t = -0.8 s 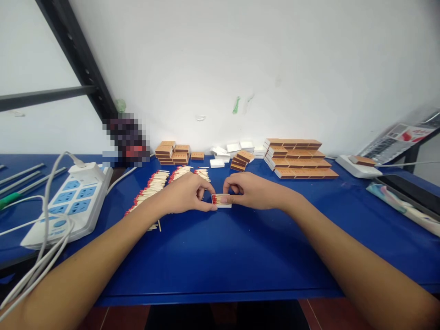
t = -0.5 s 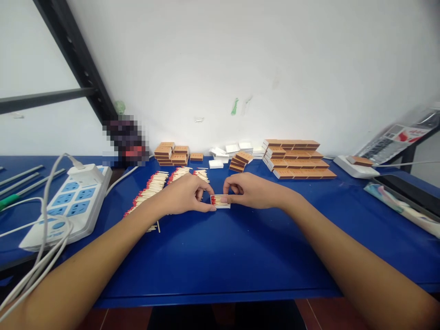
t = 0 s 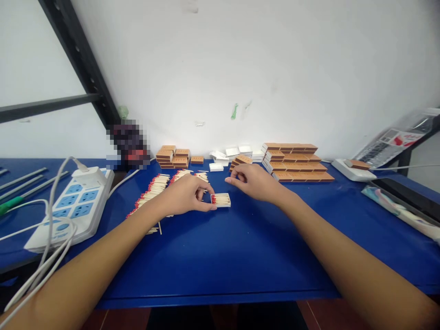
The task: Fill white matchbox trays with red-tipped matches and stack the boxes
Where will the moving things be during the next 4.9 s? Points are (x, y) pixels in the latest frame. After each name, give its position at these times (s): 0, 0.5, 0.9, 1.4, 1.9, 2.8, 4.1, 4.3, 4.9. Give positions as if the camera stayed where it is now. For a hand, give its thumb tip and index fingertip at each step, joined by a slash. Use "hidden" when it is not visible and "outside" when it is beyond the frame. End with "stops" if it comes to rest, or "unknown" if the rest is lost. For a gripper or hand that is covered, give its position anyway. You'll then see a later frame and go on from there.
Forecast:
white matchbox tray filled with matches: (221, 200) (209, 175) (209, 176) (207, 173) (209, 175) (208, 184) hidden hidden hidden
brown matchbox sleeve: (243, 159) (239, 159) (244, 157) (225, 173) (225, 169) (216, 177) (294, 153) stops
left hand: (216, 209)/(214, 199) (206, 182)/(202, 177) (205, 183)/(202, 180) (206, 182)/(202, 178) (207, 183)/(203, 179) (216, 190)/(208, 175) (211, 181)/(206, 178) stops
right hand: (226, 179)/(236, 184) (235, 168)/(237, 171) (240, 160)/(247, 154) (227, 181)/(225, 169) (226, 177)/(225, 165) (217, 180)/(212, 171) (295, 154)/(298, 148) (290, 156)/(297, 149) (286, 159)/(292, 154)

